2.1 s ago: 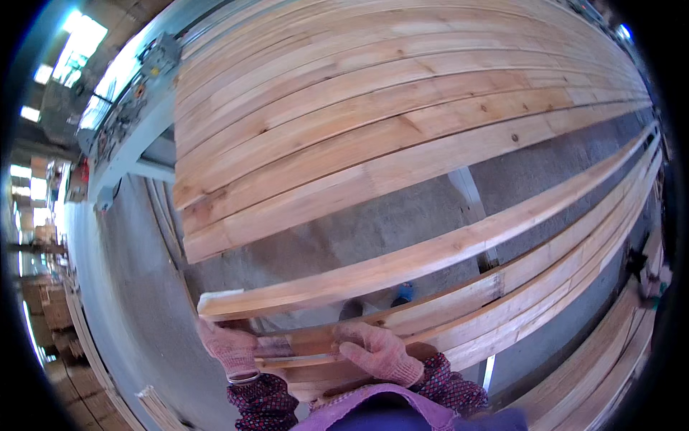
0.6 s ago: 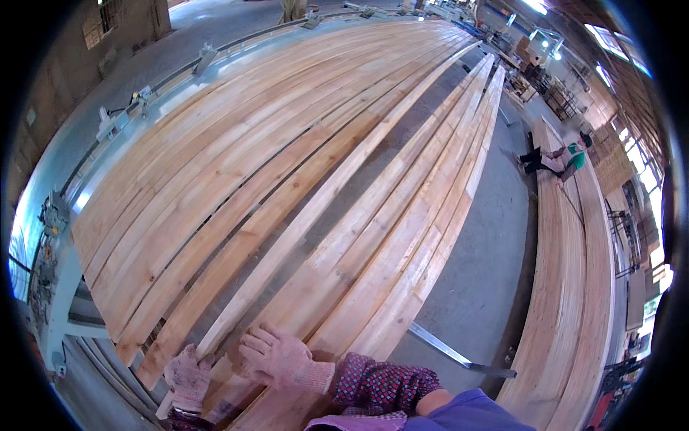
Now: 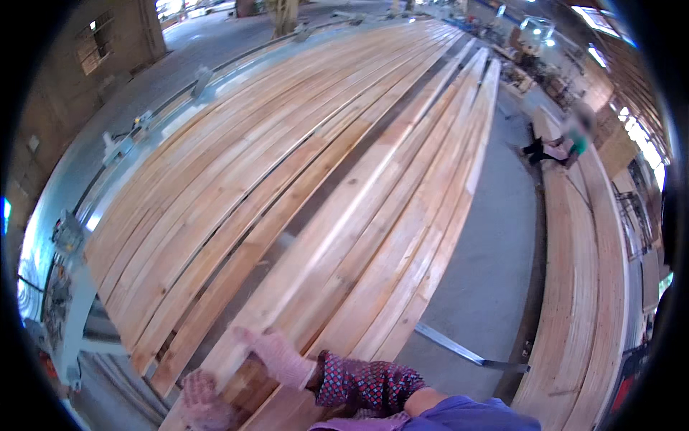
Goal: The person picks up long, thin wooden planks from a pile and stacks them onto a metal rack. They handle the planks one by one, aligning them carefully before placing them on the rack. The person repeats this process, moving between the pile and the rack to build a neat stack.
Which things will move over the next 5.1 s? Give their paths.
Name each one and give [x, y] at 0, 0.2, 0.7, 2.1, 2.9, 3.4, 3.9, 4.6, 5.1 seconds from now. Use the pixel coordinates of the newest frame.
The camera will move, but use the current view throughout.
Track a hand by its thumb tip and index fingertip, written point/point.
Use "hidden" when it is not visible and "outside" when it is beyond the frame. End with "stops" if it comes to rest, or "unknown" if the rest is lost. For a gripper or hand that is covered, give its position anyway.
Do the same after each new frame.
long wooden plank with a dark knot: [328, 226] [336, 257] [337, 278] [336, 303] stops
long finger-jointed wooden plank: [269, 228] [269, 228] [269, 228] [242, 281] [282, 320] [297, 315] [304, 307] [314, 283] [314, 283]
long orange-tinted wooden plank: [250, 211] [250, 211] [250, 211] [250, 211] [250, 211] [250, 211] [250, 211] [250, 211] [211, 246]
left hand: [221, 389]/[204, 374] [241, 404]/[209, 382] [241, 420]/[210, 394] [167, 375]/[167, 367] [154, 401]/[166, 404] [159, 405]/[169, 406] [159, 403]/[169, 406] outside [131, 351]/[141, 350]
right hand: [241, 350]/[238, 333] [270, 339]/[263, 332] [280, 341]/[271, 330] [291, 380]/[287, 377] [290, 375]/[302, 371] [287, 374]/[296, 369] [295, 372]/[298, 370] [295, 382]/[293, 383] [289, 383]/[288, 386]

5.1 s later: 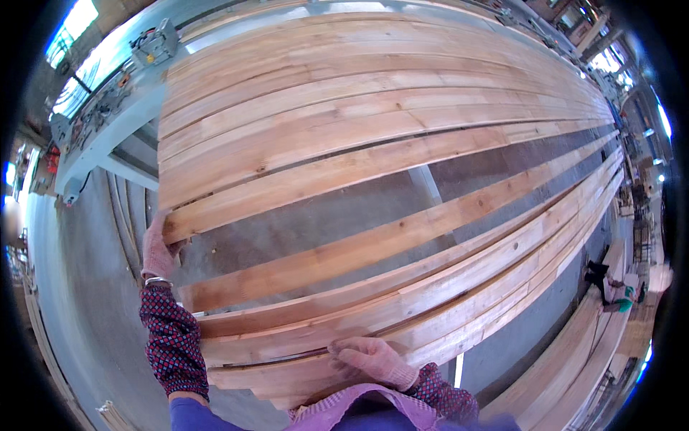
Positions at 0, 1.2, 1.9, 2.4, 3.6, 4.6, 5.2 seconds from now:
long orange-tinted wooden plank: [366, 164] [398, 206] [401, 195] [443, 172] [378, 178] stops
pair of long wooden planks: [495, 318] [495, 318] [495, 318] [495, 318] [429, 356] [477, 382] [454, 419]
left hand: [158, 212]/[171, 214] [105, 265]/[118, 283] [117, 248]/[126, 269] [248, 256]/[240, 226] [262, 393]/[250, 371] [323, 420]/[321, 412] outside/[337, 426]
right hand: [343, 353]/[332, 349] [328, 371]/[312, 363] [324, 372]/[312, 360] [338, 369]/[333, 353] [310, 390]/[310, 379] [334, 420]/[334, 417] outside

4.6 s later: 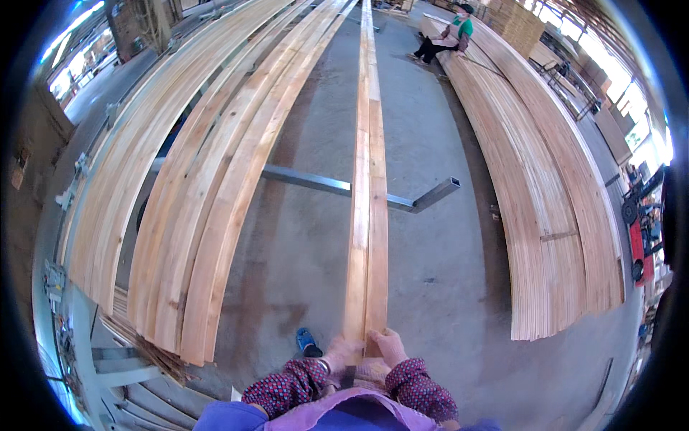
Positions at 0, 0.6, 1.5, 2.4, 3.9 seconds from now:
pair of long wooden planks: [369, 172] [417, 206] [410, 162] [410, 173] [410, 173]
pair of long wooden planks: [242, 172] [242, 172] [242, 172] [237, 192] [366, 167]
left hand: [363, 342]/[360, 342] [417, 349]/[397, 335] [332, 350]/[330, 346] [209, 343]/[178, 317] [366, 362]/[363, 350]
right hand: [370, 331]/[370, 331] [414, 331]/[415, 332] [418, 340]/[428, 339] [406, 346]/[391, 344] [349, 343]/[369, 347]

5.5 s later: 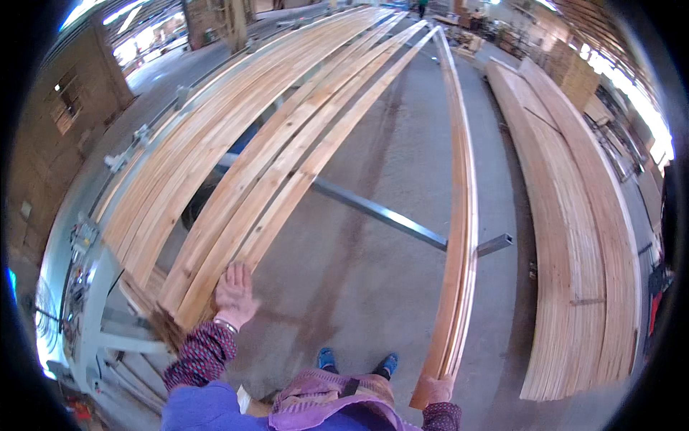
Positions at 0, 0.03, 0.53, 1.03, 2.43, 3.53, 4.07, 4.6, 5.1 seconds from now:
long wooden plank with a dark knot: [304, 178] [306, 171] [398, 198] [453, 225] [459, 291] [458, 293] [453, 281] [459, 248] [463, 206]
pair of long wooden planks: [470, 215] [469, 215] [478, 228] [479, 233] [468, 299] [471, 301] [471, 291] [475, 252] [475, 207]
pair of long wooden planks: [459, 215] [457, 214] [471, 225] [472, 230] [469, 296] [468, 299] [463, 286] [467, 250] [469, 206]
left hand: [249, 286]/[245, 264] [247, 283]/[243, 261] [344, 330]/[338, 300] [429, 346]/[423, 334] [434, 366]/[425, 356] [407, 375]/[404, 372] [426, 387]/[415, 371] [432, 370]/[424, 360] [378, 306]/[360, 275]
right hand: [426, 376]/[433, 376] [425, 375]/[432, 376] [422, 377]/[434, 380] [407, 382]/[422, 386] [426, 423]/[416, 419] outside [432, 405]/[411, 399] [419, 383]/[432, 377] [436, 387]/[435, 387]

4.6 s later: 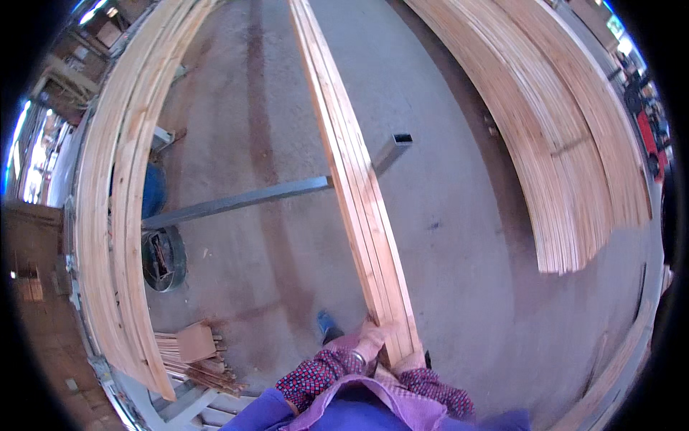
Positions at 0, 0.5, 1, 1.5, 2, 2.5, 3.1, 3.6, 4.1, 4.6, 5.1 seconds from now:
long wooden plank with a dark knot: [342, 183] [327, 121] [356, 246] [356, 246] [356, 246] [356, 246] [356, 246] [369, 231] [359, 189] [330, 127] [330, 127]
long finger-jointed wooden plank: hidden hidden hidden [122, 229] [122, 229] [122, 229] [122, 229] [122, 229] [122, 229] [122, 229] [159, 225]
long orange-tinted wooden plank: hidden hidden hidden [107, 250] hidden hidden hidden hidden hidden [113, 260] [147, 233]
pair of long wooden planks: [367, 178] [345, 113] [380, 243] [380, 243] [380, 243] [380, 243] [380, 243] [389, 233] [371, 188] [335, 131] [335, 131]
pair of long wooden planks: [354, 181] [335, 117] [368, 245] [368, 245] [368, 245] [368, 245] [368, 245] [379, 231] [367, 187] [337, 124] [337, 124]
pair of long wooden planks: [129, 183] [129, 183] [137, 215] [170, 211] [306, 246] [330, 228] [335, 242] [346, 226] [349, 190] [322, 131] [322, 131]
left hand: [397, 323]/[387, 310] [279, 304]/[247, 280] [158, 331]/[138, 325] [209, 341]/[199, 329] [312, 329]/[319, 323] [364, 317]/[342, 301] [372, 312]/[340, 286] [377, 300]/[352, 276] [326, 329]/[304, 298] [145, 331]/[136, 327] [206, 334]/[215, 327]
right hand: [382, 349]/[401, 330] [417, 331]/[418, 328] [275, 329]/[278, 327] [222, 359]/[223, 354] [327, 345]/[329, 337] [347, 338]/[361, 334] [403, 361]/[375, 352] [412, 351]/[395, 337] [409, 347]/[405, 337] [297, 319]/[287, 320] [224, 363]/[229, 356]

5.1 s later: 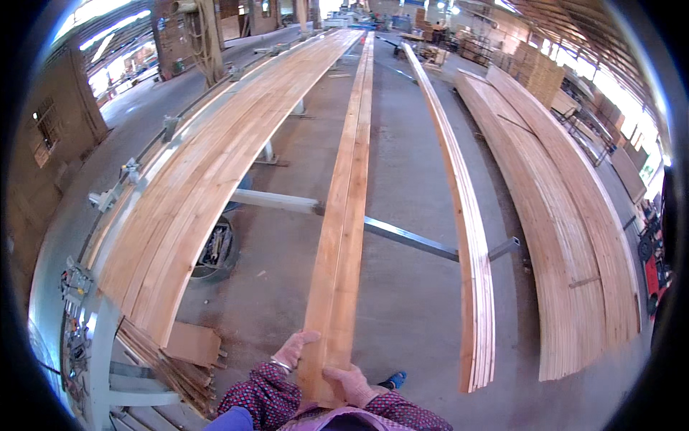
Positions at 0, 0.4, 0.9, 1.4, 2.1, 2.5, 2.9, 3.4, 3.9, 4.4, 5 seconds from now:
long finger-jointed wooden plank: [354, 215] [416, 227] [446, 225] [451, 218] [464, 228] [480, 225] [461, 213] [453, 194] [453, 196] [465, 213] [450, 239]
long orange-tinted wooden plank: [336, 213] [408, 226] [439, 224] [447, 216] [460, 226] [450, 226] [433, 207] [422, 196] [432, 203] [441, 215] [435, 236]
left hand: [309, 335]/[317, 334] [423, 346]/[398, 329] [444, 347]/[414, 322] [450, 286]/[430, 260] [459, 296]/[441, 271] [451, 289]/[436, 270] [420, 287]/[428, 276] [416, 292]/[424, 292] [434, 299]/[435, 302] [443, 306]/[424, 291] [452, 333]/[435, 318]
right hand: [325, 369]/[323, 365] [400, 370]/[404, 369] [419, 410]/[423, 411] [432, 362]/[433, 363] [438, 374]/[443, 371] [450, 358]/[441, 362] [446, 371]/[439, 373] [451, 367]/[443, 371] [444, 367]/[438, 370] [443, 372]/[448, 370] [491, 389]/[486, 384]

